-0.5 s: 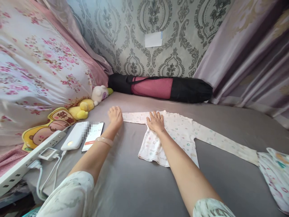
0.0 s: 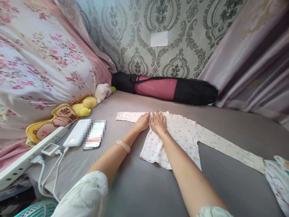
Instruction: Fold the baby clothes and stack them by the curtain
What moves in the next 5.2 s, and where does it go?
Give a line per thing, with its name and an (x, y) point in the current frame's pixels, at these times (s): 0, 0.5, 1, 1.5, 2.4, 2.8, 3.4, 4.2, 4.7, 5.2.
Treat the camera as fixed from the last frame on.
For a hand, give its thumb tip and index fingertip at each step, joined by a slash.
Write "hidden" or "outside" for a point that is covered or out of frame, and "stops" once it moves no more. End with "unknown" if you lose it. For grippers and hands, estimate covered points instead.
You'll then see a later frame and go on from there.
pale pink patterned long-sleeve baby shirt: (173, 137) (173, 137) (173, 137) (173, 137) (173, 137) (173, 137) (173, 144) (173, 145) (170, 141) (171, 140)
left hand: (148, 119)/(150, 113) (129, 115)/(129, 112) (136, 120)/(138, 117) (136, 120)/(137, 117) (135, 118)/(135, 115) (136, 121)/(134, 116) (146, 151)/(140, 153) (142, 148)/(143, 144) (148, 128)/(146, 131) (149, 129)/(149, 127)
right hand: (152, 118)/(153, 113) (152, 118)/(153, 113) (161, 120)/(163, 114) (162, 119)/(164, 114) (182, 128)/(184, 120) (176, 158)/(176, 144) (195, 172)/(201, 179) (198, 173)/(203, 175) (198, 145)/(199, 152) (197, 143)/(195, 143)

